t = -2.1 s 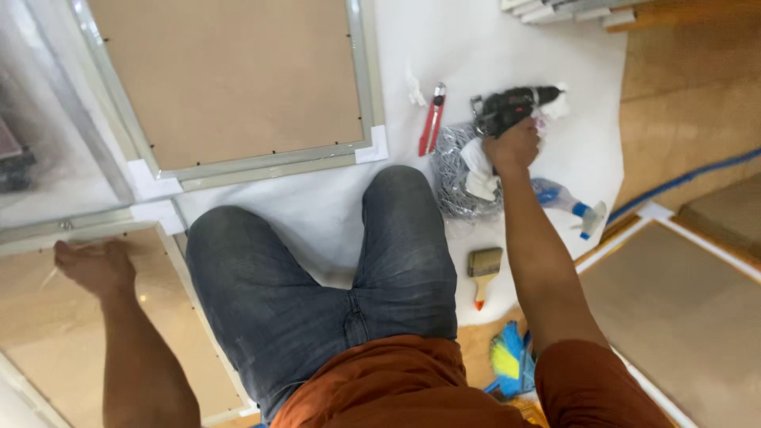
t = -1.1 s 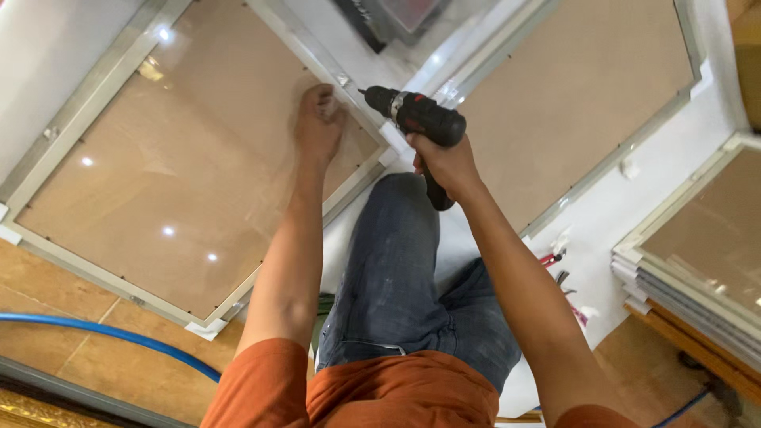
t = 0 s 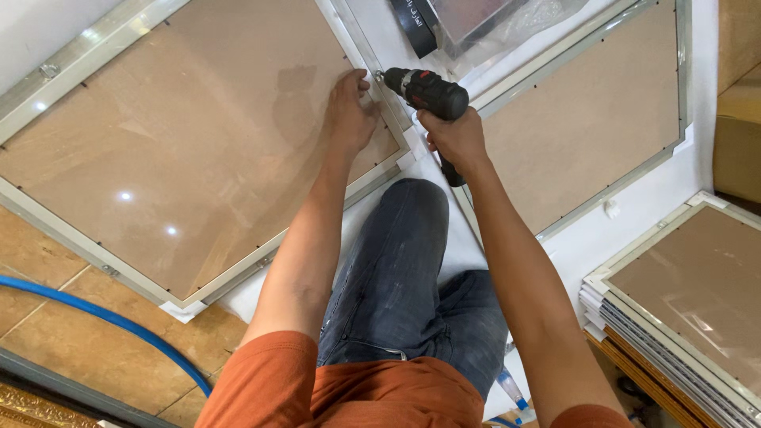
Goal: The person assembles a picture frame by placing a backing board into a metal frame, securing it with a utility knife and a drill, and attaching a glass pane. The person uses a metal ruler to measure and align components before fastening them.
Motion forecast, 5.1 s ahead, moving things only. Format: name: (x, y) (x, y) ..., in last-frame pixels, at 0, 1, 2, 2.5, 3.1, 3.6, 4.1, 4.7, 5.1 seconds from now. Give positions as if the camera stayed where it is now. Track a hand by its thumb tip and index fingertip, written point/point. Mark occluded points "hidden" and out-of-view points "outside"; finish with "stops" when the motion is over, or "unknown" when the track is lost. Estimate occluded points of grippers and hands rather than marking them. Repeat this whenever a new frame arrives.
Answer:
black cordless drill: (433, 99) (420, 76) (425, 70) (425, 67) (431, 62) (432, 55) (447, 89) (460, 229) (463, 222)
small metal hanger clip: (377, 76) (377, 76) (377, 76) (377, 76) (377, 76) (377, 76) (382, 68) (375, 62) (370, 58)
left hand: (379, 106)/(363, 72) (379, 106)/(365, 71) (382, 105)/(369, 67) (381, 101)/(367, 66) (383, 97)/(371, 61) (386, 89)/(375, 55) (382, 84)/(378, 62) (375, 61)/(373, 60) (373, 60)/(372, 59)
right hand: (420, 114)/(423, 117) (422, 99)/(441, 89) (424, 95)/(442, 84) (423, 92)/(438, 83) (428, 86)/(443, 83) (431, 81)/(445, 77) (438, 119)/(448, 117) (452, 244)/(455, 242) (457, 236)/(459, 235)

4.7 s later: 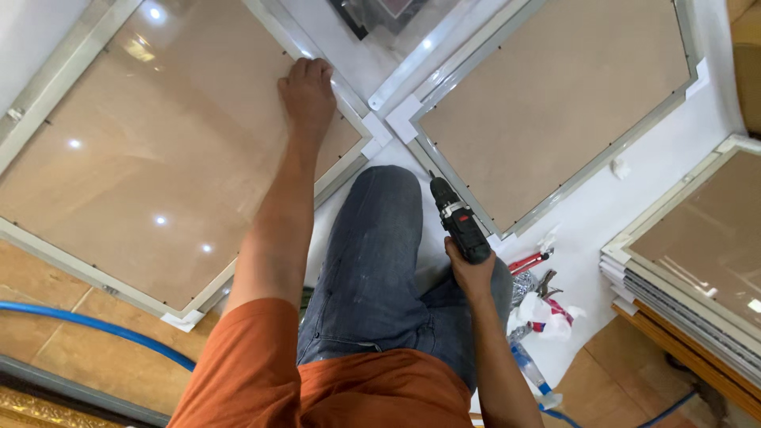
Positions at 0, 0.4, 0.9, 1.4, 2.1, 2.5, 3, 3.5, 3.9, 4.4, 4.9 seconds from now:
black cordless drill: (460, 224) (466, 216) (468, 210) (470, 210) (436, 217) (221, 289) (394, 229) (417, 206) (423, 190) stops
red-handled pliers: (542, 290) (542, 290) (542, 290) (542, 290) (542, 290) (542, 290) (542, 290) (542, 290) (542, 290) (581, 245) (120, 345)
small metal hanger clip: (325, 72) (324, 70) (324, 67) (315, 97) (213, 209) hidden hidden hidden hidden hidden hidden
left hand: (331, 71)/(330, 70) (330, 70)/(328, 69) (328, 79)/(327, 73) (307, 90)/(313, 87) (228, 192)/(213, 185) (163, 252)/(150, 253) (174, 244)/(176, 249) (184, 264)/(192, 268) (213, 265)/(215, 272) (212, 239)/(216, 237) (166, 225)/(164, 221)
right hand: (447, 241)/(451, 238) (449, 232)/(452, 231) (452, 227)/(455, 224) (450, 227)/(454, 223) (430, 217)/(437, 208) (276, 261)/(279, 256) (415, 229)/(426, 206) (426, 213)/(437, 188) (548, 201)/(547, 204) (563, 197)/(566, 202) (275, 191)/(268, 180)

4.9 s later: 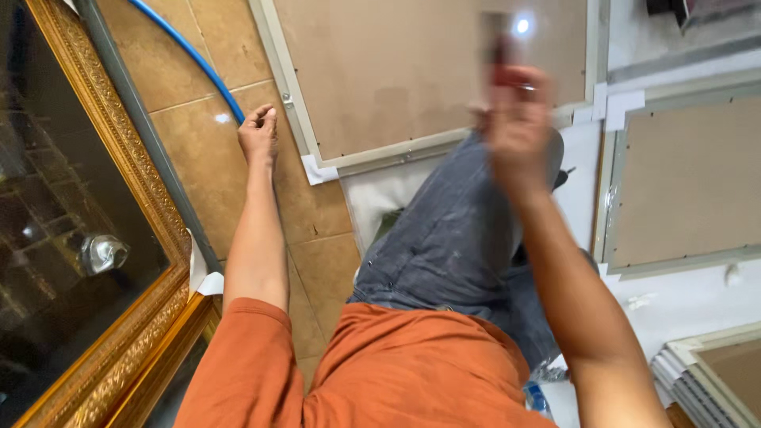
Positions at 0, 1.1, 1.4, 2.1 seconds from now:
red-handled pliers: (499, 71) (219, 145) (221, 144) (228, 146)
left hand: (274, 112)/(273, 108) (286, 125)/(285, 117) stops
right hand: (501, 98)/(500, 85) (296, 151)/(306, 152) (294, 150)/(302, 152) (302, 149)/(304, 150)

